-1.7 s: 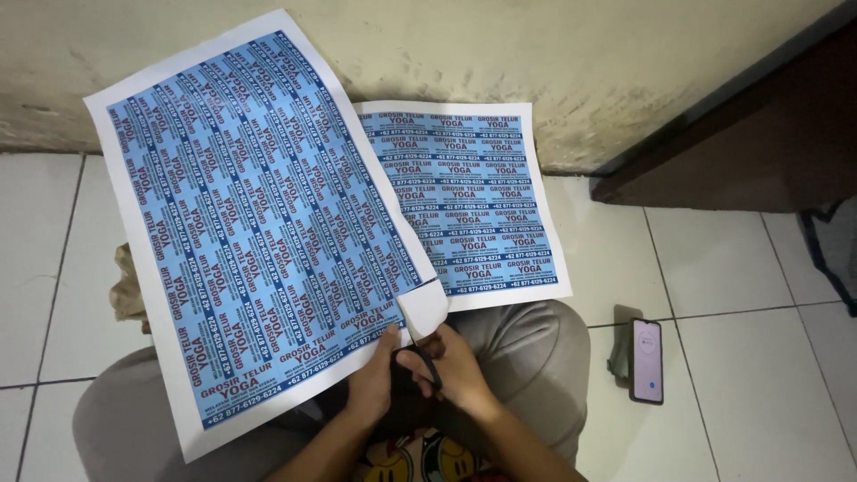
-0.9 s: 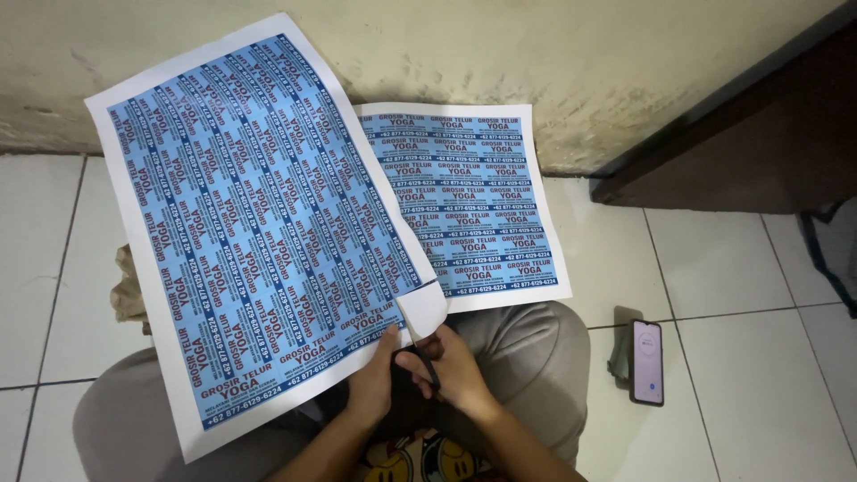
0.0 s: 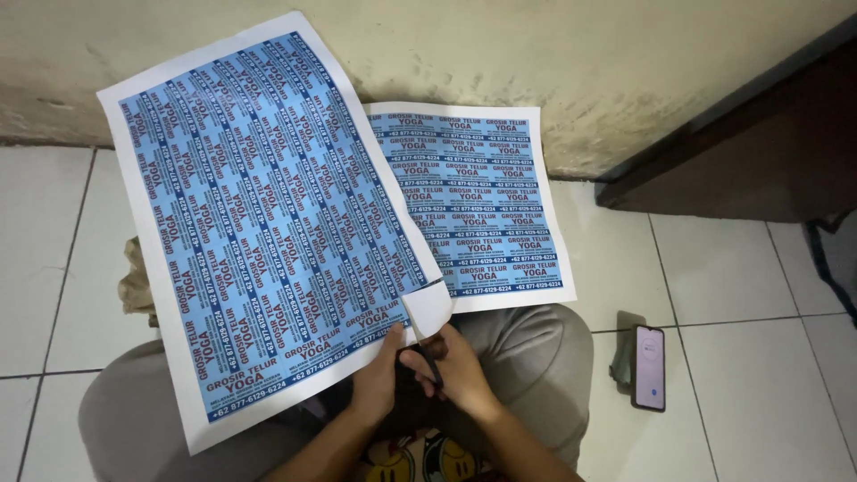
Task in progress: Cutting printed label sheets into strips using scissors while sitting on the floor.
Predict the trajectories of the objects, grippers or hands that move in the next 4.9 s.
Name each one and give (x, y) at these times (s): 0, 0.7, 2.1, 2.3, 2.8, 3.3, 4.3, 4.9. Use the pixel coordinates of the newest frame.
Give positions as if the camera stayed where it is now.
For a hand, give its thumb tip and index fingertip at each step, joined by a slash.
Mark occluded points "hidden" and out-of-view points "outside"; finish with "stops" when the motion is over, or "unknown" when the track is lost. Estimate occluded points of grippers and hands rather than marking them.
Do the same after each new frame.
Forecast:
black-handled scissors: (419, 347) (421, 347) (453, 301) (457, 313) (488, 261) (457, 271) (446, 279) (446, 280)
left hand: (395, 325)/(380, 311) (395, 325)/(379, 312) (393, 318)/(371, 295) (402, 330)/(372, 302) (408, 329)/(367, 303) (412, 335)/(364, 315) (413, 336)/(364, 313) (413, 334)/(362, 309)
right hand: (401, 352)/(415, 339) (403, 355)/(416, 328) (425, 304)/(435, 279) (430, 323)/(439, 291) (489, 289)/(480, 261) (468, 290)/(463, 270) (454, 297)/(451, 285) (456, 297)/(451, 285)

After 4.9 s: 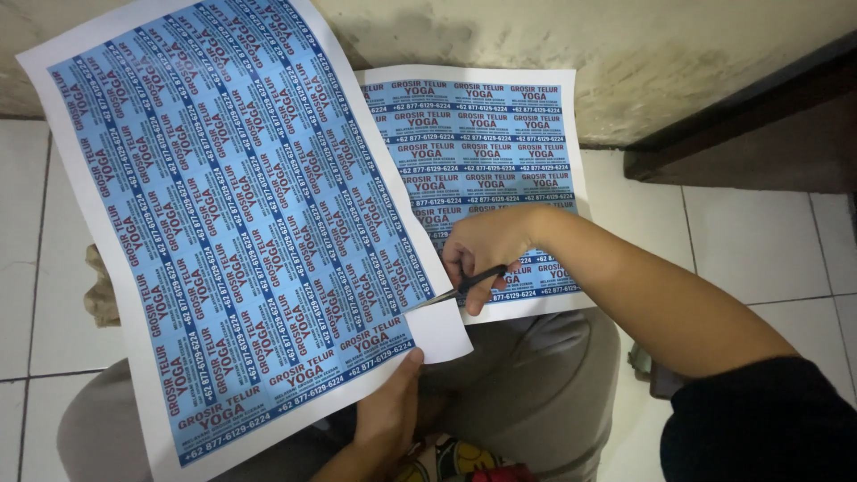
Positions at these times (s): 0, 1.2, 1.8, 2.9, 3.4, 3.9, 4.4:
blue printed label sheet: (241, 218) (244, 217) (238, 219) (251, 187) (249, 186) (254, 200) (242, 211)
black-handled scissors: (458, 291) (459, 290) (513, 256) (494, 258) (560, 232) (512, 308) (458, 186)
small white paper offcut: (439, 332) (438, 332) (431, 317) (458, 277) (523, 241) (481, 350) (449, 424)
left hand: (419, 351)/(361, 316) (419, 351)/(366, 318) (412, 346)/(374, 311) (430, 261)/(447, 221) (438, 225)/(445, 189) (396, 296)/(394, 244) (254, 346)/(193, 299)
right hand: (470, 314)/(464, 296) (474, 314)/(463, 295) (500, 277)/(493, 257) (464, 269)/(493, 243) (532, 236)/(553, 219) (486, 337)/(502, 294) (435, 208)/(456, 170)

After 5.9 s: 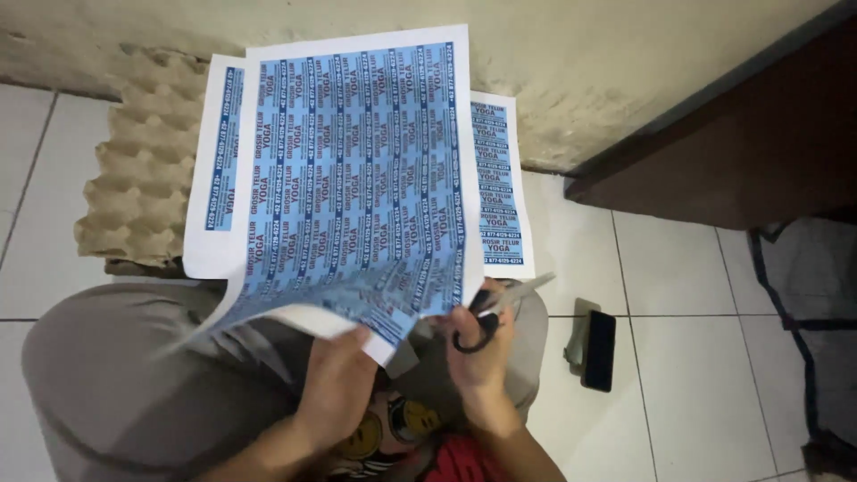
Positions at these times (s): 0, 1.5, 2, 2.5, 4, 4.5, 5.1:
blue printed label sheet: (341, 221) (300, 224) stops
black-handled scissors: (493, 308) (454, 348) (453, 348) (455, 348) (454, 352) (456, 359) (420, 366)
left hand: (363, 325)/(371, 310) (361, 358)/(322, 312) (364, 359)/(324, 309) (364, 362)/(329, 317) (366, 365)/(331, 317) (365, 363)/(324, 316) (368, 365)/(359, 320)
right hand: (455, 310)/(472, 287) (466, 380)/(460, 344) (461, 379)/(456, 344) (462, 384)/(461, 348) (457, 385)/(457, 353) (460, 397)/(455, 356) (405, 347)/(429, 324)

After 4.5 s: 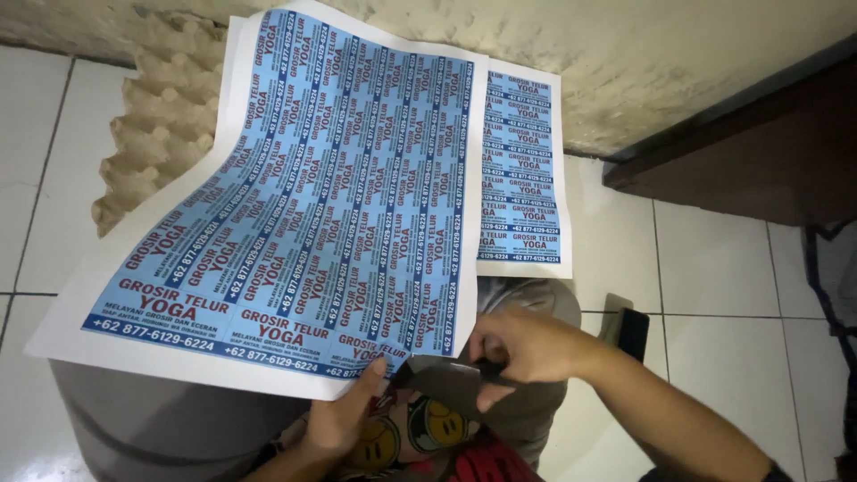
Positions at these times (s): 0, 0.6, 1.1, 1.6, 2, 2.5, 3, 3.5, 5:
blue printed label sheet: (321, 217) (324, 215) (356, 247) (382, 194) (350, 174) (357, 166) (361, 166) (363, 166) (332, 197)
black-handled scissors: (479, 370) (441, 374) (537, 260) (557, 193) (525, 135) (520, 151) (507, 148) (543, 130) (505, 149)
left hand: (382, 366)/(342, 314) (385, 368)/(377, 319) unknown
right hand: (483, 412)/(478, 364) (426, 354)/(451, 329) (454, 312)/(480, 230) (504, 212)/(494, 166) (489, 155)/(500, 122) (501, 168)/(516, 126) (506, 172)/(513, 115) (533, 151)/(551, 100) (494, 171)/(501, 122)

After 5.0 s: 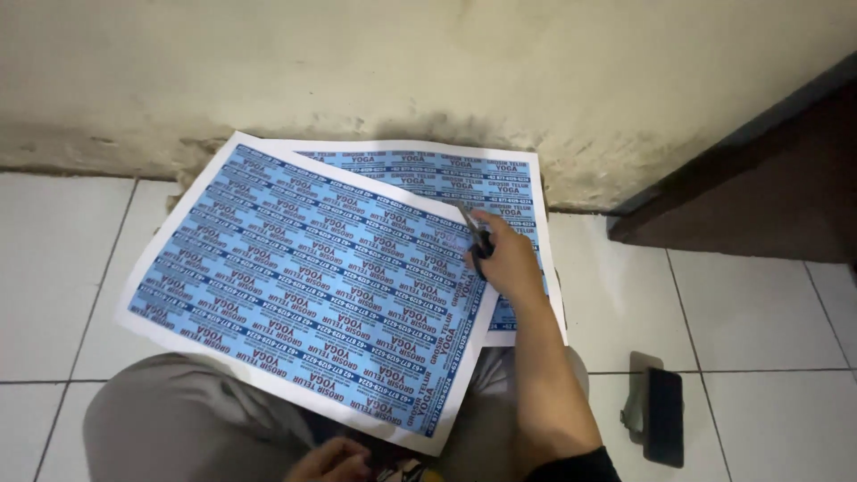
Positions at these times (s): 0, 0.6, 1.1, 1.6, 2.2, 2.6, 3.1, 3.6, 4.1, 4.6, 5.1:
blue printed label sheet: (315, 284) (304, 304) (271, 282) (480, 267) (475, 278) (461, 280) stops
black-handled scissors: (477, 238) (524, 344) (515, 319) (560, 364) (548, 361) (603, 402) (415, 411) (383, 407) (379, 402) (385, 399) (386, 408)
left hand: (362, 453)/(364, 446) (250, 435)/(244, 397) outside/(136, 396) (173, 206)/(214, 187) (350, 326)/(320, 281) (347, 328)/(350, 296) (357, 342)/(352, 300) stops
right hand: (465, 258)/(473, 213) (515, 362)/(505, 294) (526, 283)/(461, 239) (555, 325)/(553, 318) (539, 315)/(541, 310) (584, 374)/(616, 385) (398, 415)/(402, 385) (376, 415)/(380, 409) (381, 402)/(374, 403) (392, 395)/(377, 394) (377, 428)/(383, 394)

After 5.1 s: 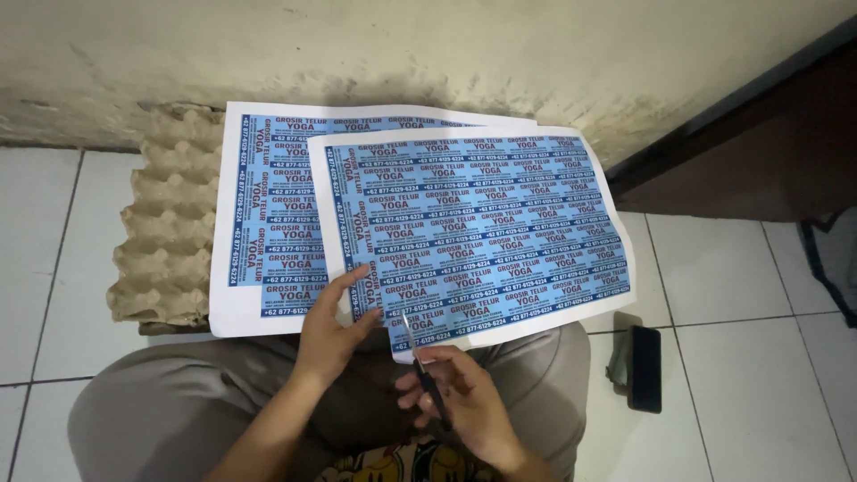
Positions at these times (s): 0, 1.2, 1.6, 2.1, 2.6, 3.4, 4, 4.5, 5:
blue printed label sheet: (475, 234) (474, 230) (475, 230) (477, 228) (478, 229) (478, 221) stops
black-handled scissors: (422, 371) (398, 360) (396, 356) (395, 357) (395, 359) (399, 353) stops
left hand: (378, 309)/(366, 269) (375, 310)/(364, 268) (375, 309)/(364, 268) (375, 309)/(363, 268) (376, 309)/(364, 267) (378, 308)/(366, 266) (365, 290)/(355, 253) stops
right hand: (417, 391)/(415, 358) (391, 374)/(394, 357) (390, 373)/(392, 356) (391, 372)/(392, 356) (389, 372)/(390, 356) (397, 366)/(394, 350) (392, 366)/(395, 347) stops

